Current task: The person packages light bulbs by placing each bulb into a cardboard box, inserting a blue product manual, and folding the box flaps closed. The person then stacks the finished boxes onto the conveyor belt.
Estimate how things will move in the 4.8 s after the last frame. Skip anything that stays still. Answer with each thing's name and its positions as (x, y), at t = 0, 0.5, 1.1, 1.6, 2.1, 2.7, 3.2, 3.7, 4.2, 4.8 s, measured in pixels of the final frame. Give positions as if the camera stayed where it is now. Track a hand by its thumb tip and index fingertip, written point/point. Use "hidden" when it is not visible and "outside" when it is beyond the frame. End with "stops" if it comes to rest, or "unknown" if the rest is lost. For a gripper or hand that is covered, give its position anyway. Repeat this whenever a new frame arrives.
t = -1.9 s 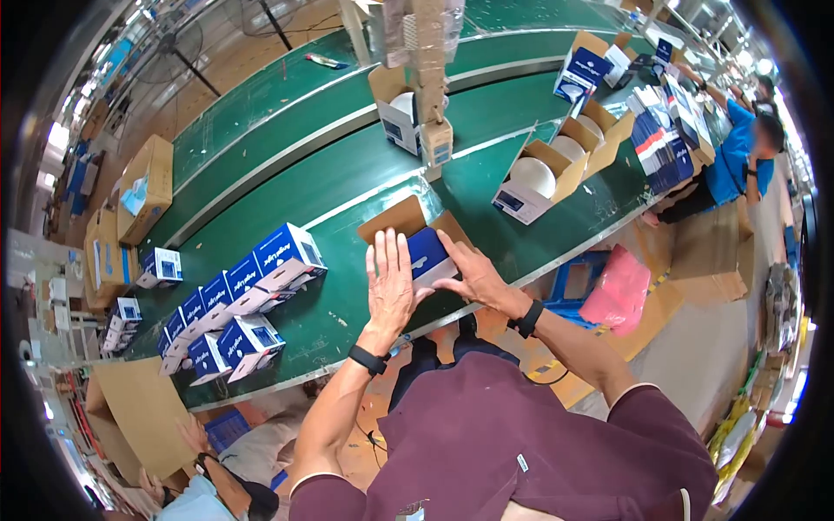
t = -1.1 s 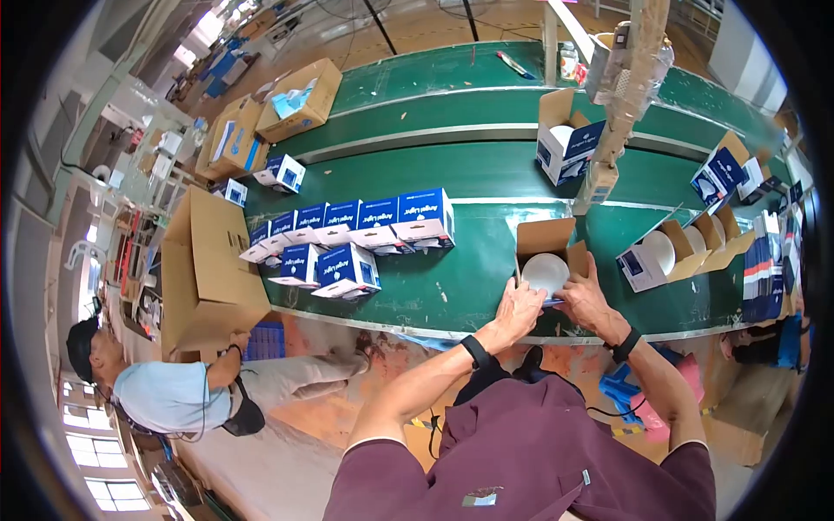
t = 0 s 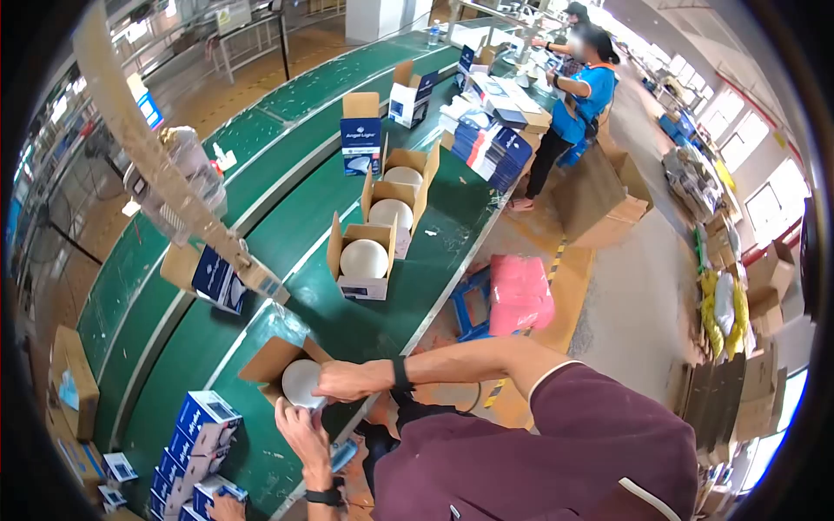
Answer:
blue and white light bulb box: (297, 380) (297, 383) (290, 399) (288, 398) (292, 395) (286, 384) (269, 374) (225, 331) (167, 335) (167, 335)
blue and white light bulb box: (215, 276) (215, 276) (215, 276) (215, 276) (215, 276) (215, 276) (215, 276) (215, 276) (111, 363) (232, 417)
left hand: (315, 413)/(309, 411) (328, 410)/(306, 394) (322, 413)/(314, 397) (312, 423)/(286, 411) (323, 417)/(303, 407) (275, 386)/(252, 391) (255, 371)/(230, 373) (214, 343)/(217, 336) (161, 373)/(160, 371) (281, 466)/(266, 465)
right hand: (330, 402)/(320, 396) (312, 381)/(296, 356) (326, 414)/(292, 401) (323, 399)/(302, 403) (346, 395)/(322, 393) (297, 381)/(292, 359) (286, 367)/(283, 340) (240, 320)/(244, 301) (195, 307)/(207, 298) (248, 368)/(245, 362)

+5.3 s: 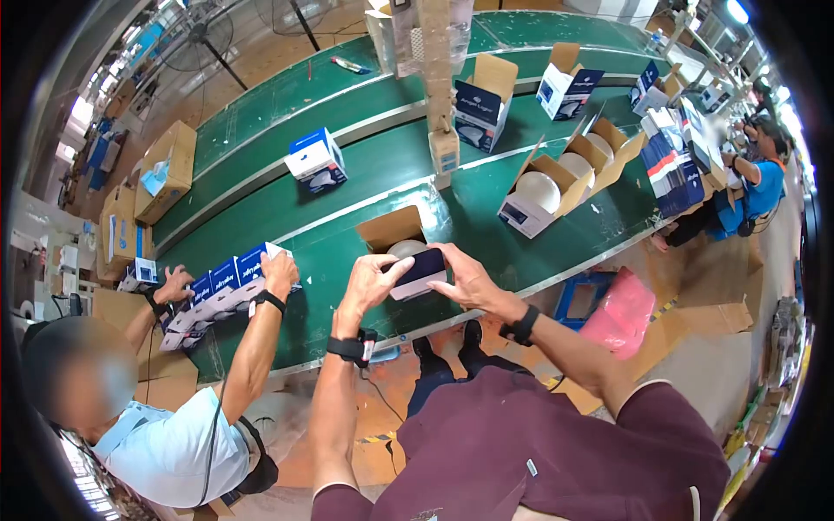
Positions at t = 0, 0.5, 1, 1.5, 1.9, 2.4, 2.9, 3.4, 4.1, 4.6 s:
blue and white light bulb box: (412, 264) (408, 258) (408, 254) (414, 256) (404, 251) (394, 251) (394, 254) (401, 254) (404, 262) (405, 264)
left hand: (411, 263)/(403, 267) (417, 268)/(424, 270) (424, 255)/(429, 258) (412, 263)/(418, 264) (348, 191)/(337, 173) (404, 288)/(394, 260) (393, 289)/(389, 283) (406, 296)/(413, 267) (391, 298)/(402, 273) (401, 297)/(394, 271)
right hand: (433, 285)/(431, 244) (428, 273)/(437, 254) (426, 278)/(433, 259) (421, 269)/(432, 251) (428, 258)/(433, 219) (416, 299)/(405, 263) (418, 281)/(418, 272) (414, 245)/(418, 226) (412, 282)/(388, 256) (418, 281)/(404, 278)

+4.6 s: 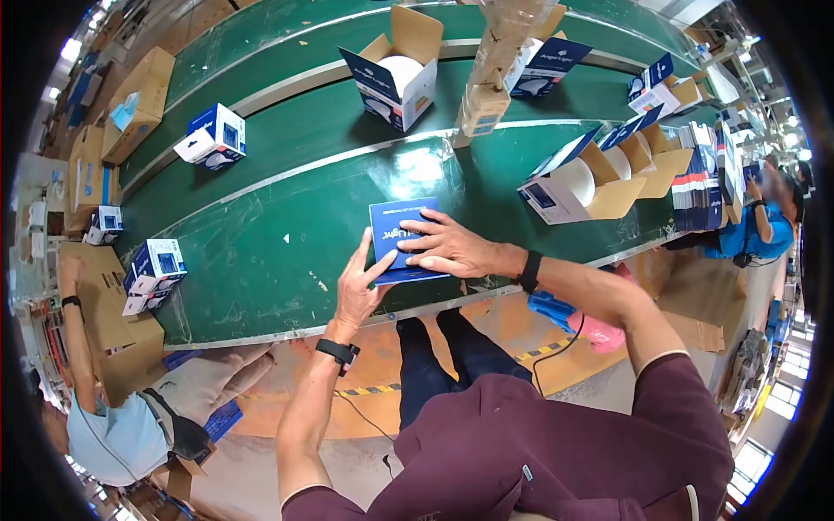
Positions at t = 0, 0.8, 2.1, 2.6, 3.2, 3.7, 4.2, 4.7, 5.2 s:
blue and white light bulb box: (408, 241) (414, 236) (239, 222) stops
blue and white light bulb box: (396, 81) (396, 81) (338, 177) (395, 191) (418, 238) (417, 222) (404, 221) (402, 224) (416, 219)
left hand: (399, 281)/(395, 251) (398, 230)/(391, 221) (291, 195)/(241, 168) (360, 237)/(344, 214) (413, 218)/(422, 219) (414, 208)/(418, 221) (411, 234)/(405, 240) (418, 233)/(410, 238) (278, 109)/(264, 86)
right hand: (426, 272)/(408, 264) (425, 236)/(445, 206) (412, 193)/(387, 194) (405, 270)/(407, 222) (424, 234)/(439, 211) (418, 228)/(441, 208) (417, 241)/(432, 204) (419, 241)/(432, 205) (436, 229)/(456, 181)

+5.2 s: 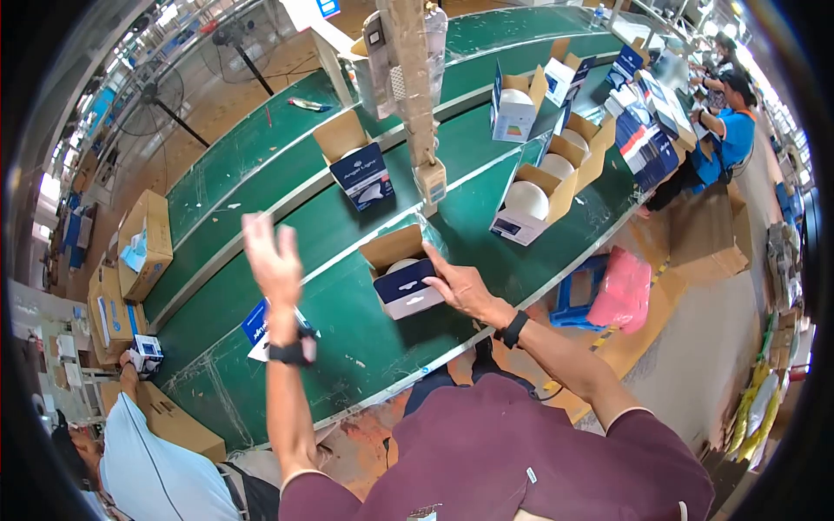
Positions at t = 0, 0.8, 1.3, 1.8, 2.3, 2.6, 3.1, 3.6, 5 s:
blue and white light bulb box: (405, 277) (404, 284) (404, 290) (408, 291) (408, 300) (410, 303) (412, 302) (418, 288) (253, 341)
blue and white light bulb box: (357, 167) (357, 167) (357, 167) (357, 167) (357, 167) (357, 167) (357, 167) (357, 167) (312, 268)
left hand: (287, 231)/(271, 216) (414, 326)/(409, 321) (414, 328)/(407, 326) (424, 326)/(425, 304) (419, 326)/(414, 301) (410, 329)/(383, 316) (420, 324)/(393, 304) (398, 311)/(373, 307) (234, 326)/(215, 327)
right hand: (427, 283)/(427, 243) (439, 310)/(436, 302) (451, 272)/(443, 244) (425, 264)/(416, 249) (418, 313)/(393, 300) (426, 317)/(408, 312) (447, 334)/(420, 312) (426, 287)/(432, 264) (326, 234)/(315, 243)

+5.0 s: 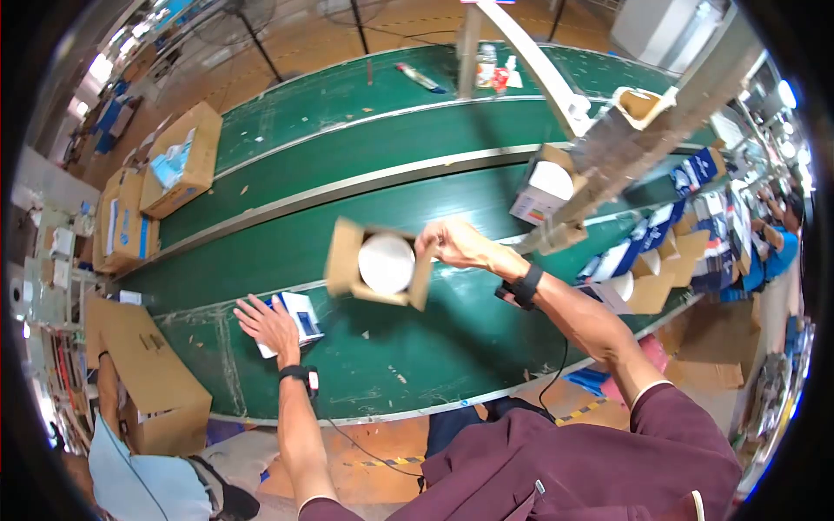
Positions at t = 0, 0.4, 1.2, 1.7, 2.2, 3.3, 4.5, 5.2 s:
blue and white light bulb box: (383, 264) (537, 340) (578, 385) (590, 391) (549, 364) (498, 336) (496, 345) (484, 345)
left hand: (273, 300)/(248, 294) (454, 359)/(469, 341) (496, 334)/(488, 345) (556, 328)/(545, 335) (505, 346)/(502, 347) (486, 365)/(482, 364) (487, 369)/(495, 341) (483, 371)/(472, 353)
right hand: (436, 249)/(420, 254) (489, 243)/(479, 221) (524, 358)/(540, 322) (522, 357)/(534, 329) (523, 353)/(548, 317) (512, 350)/(515, 348) (488, 334)/(470, 320) (501, 366)/(487, 356)

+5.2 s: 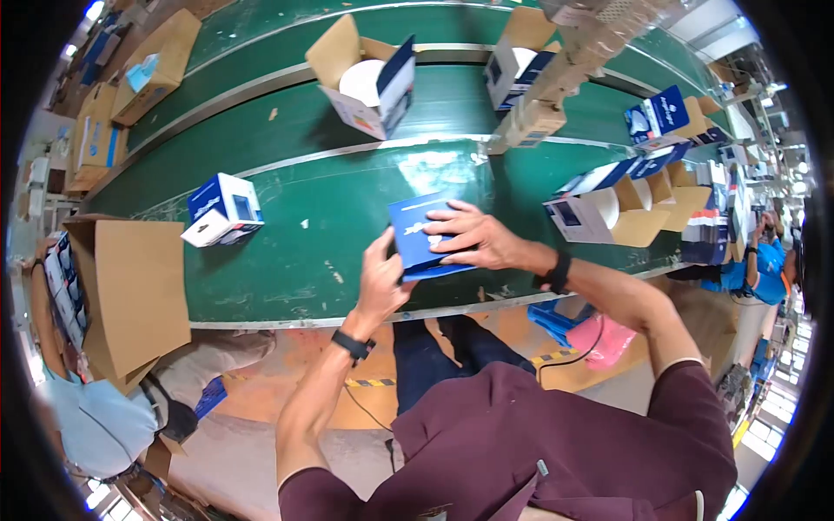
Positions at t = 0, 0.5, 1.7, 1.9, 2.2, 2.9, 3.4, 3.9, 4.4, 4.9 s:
blue and white light bulb box: (430, 237) (422, 231) (281, 203) (265, 193) stops
blue and white light bulb box: (367, 86) (367, 86) (277, 24) (286, 59) (416, 128) (531, 237) (509, 239) (544, 242) (478, 221) (463, 221)
left hand: (427, 272)/(416, 247) (417, 264)/(415, 252) (291, 177)/(259, 166) (273, 172)/(245, 158) (332, 153)/(320, 128) (481, 222)/(485, 229) (471, 230)/(471, 233) (461, 189)/(460, 185) (444, 254)/(441, 204) (442, 261)/(432, 261)
right hand: (449, 268)/(432, 252) (479, 249)/(458, 233) (326, 91)/(308, 51) (352, 89)/(354, 91) (439, 181)/(440, 177) (497, 238)/(499, 220) (491, 252)/(507, 193) (494, 239)/(506, 192) (459, 257)/(466, 207) (467, 254)/(474, 254)

